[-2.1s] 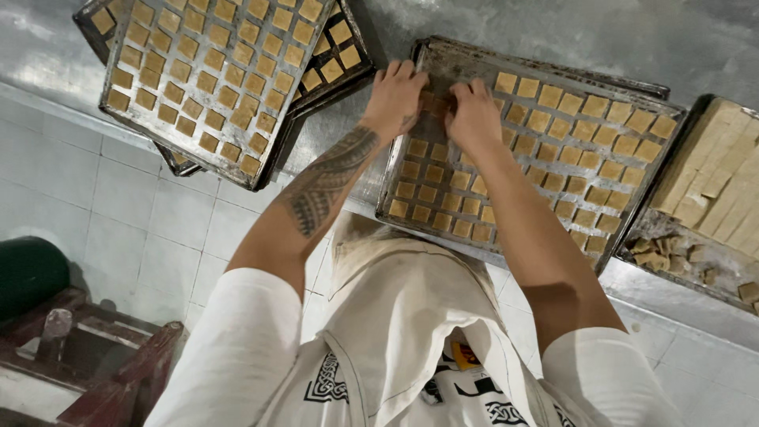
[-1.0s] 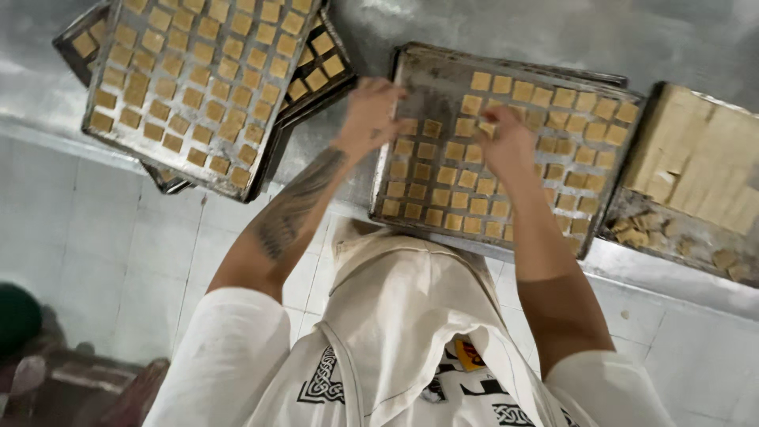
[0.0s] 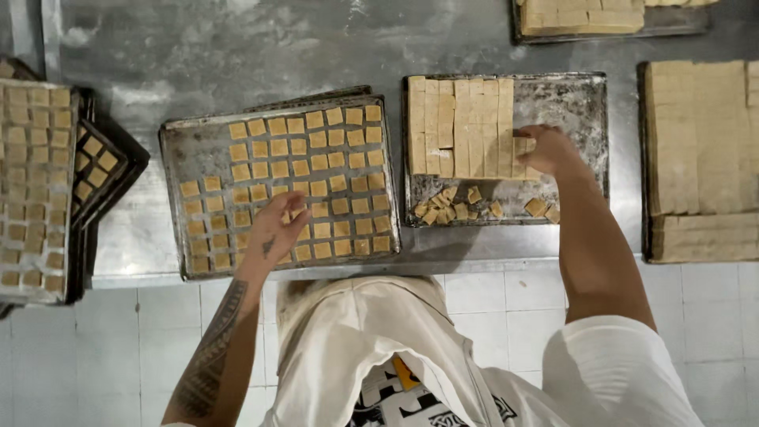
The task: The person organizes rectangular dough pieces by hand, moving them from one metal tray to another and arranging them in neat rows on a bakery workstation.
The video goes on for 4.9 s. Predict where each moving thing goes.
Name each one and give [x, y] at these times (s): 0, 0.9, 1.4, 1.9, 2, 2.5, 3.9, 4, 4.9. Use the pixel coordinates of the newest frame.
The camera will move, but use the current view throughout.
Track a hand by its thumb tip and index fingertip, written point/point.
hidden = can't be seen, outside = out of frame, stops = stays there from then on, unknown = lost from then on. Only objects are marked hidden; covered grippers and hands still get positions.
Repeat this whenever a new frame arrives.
small stack of dough pieces: [524, 148] [534, 145] [533, 142] [532, 129] [536, 137] [568, 111] [227, 234] [210, 247] [236, 245]
left hand: [308, 214]/[300, 196] [321, 223]/[318, 214] [324, 224]/[320, 216] [314, 235]/[312, 223] [316, 233]/[314, 223] [310, 231]/[308, 223] [197, 288]/[194, 281] [185, 291]/[180, 285] [198, 257]/[190, 244]
right hand: [521, 161]/[522, 131] [534, 150]/[530, 140] [534, 153]/[531, 133] [530, 138]/[528, 124] [538, 135]/[538, 124] [563, 107]/[565, 100] [225, 242]/[220, 228] [207, 254]/[200, 242] [226, 228]/[222, 218]

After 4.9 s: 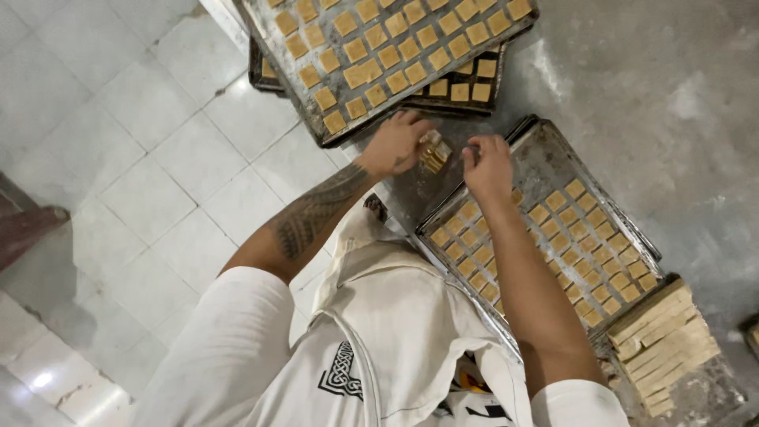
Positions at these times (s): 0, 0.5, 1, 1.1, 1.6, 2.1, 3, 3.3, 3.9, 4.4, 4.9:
square dough piece: hidden hidden [430, 119] [415, 125] [466, 158] [498, 172] [551, 195] stops
square dough piece: hidden hidden hidden [441, 139] [517, 156] [535, 176] [565, 210] stops
square dough piece: hidden hidden hidden hidden hidden hidden hidden hidden hidden [452, 154] [572, 180]
square dough piece: hidden hidden hidden hidden hidden hidden hidden hidden hidden [470, 163] [612, 198]
left hand: [423, 145]/[430, 129] [437, 136]/[422, 129] [420, 122]/[415, 117] [409, 127]/[401, 123] [463, 150]/[456, 143] [538, 185]/[556, 179] [458, 175]/[460, 165] [437, 161]/[437, 154] [436, 154]/[433, 151] [454, 151]/[448, 145] [574, 180]/[567, 171]
right hand: [458, 152]/[466, 142] [451, 147]/[453, 140] [448, 143]/[441, 129] [444, 142]/[443, 132] [523, 156]/[531, 151] [568, 201]/[572, 191] [487, 199]/[493, 192] [447, 182]/[456, 170] [455, 176]/[453, 167] [471, 165]/[474, 162] [600, 198]/[603, 199]

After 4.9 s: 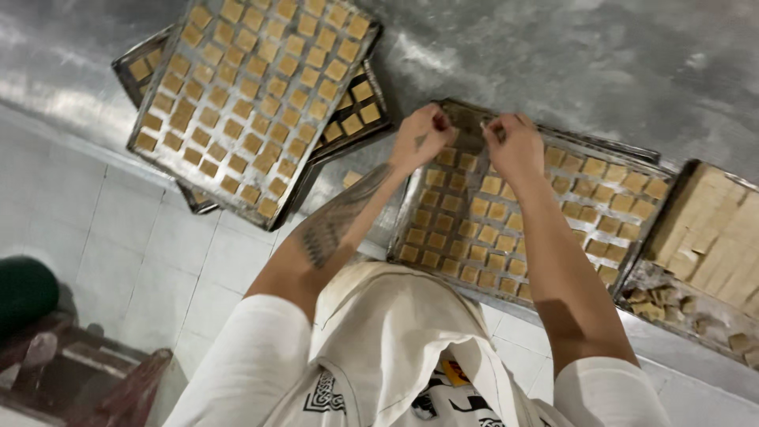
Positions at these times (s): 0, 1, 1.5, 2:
metal tray of dough squares: [530, 208] [530, 208] [530, 208] [498, 204]
square dough piece: [451, 130] [437, 122] stops
square dough piece: [485, 126] [459, 130] stops
left hand: [451, 129]/[441, 126] [387, 169]/[385, 153] [359, 219]/[356, 213] [371, 217]/[368, 224]
right hand: [485, 131]/[491, 129] [540, 188]/[550, 180] [583, 277]/[591, 272] [574, 261]/[583, 257]

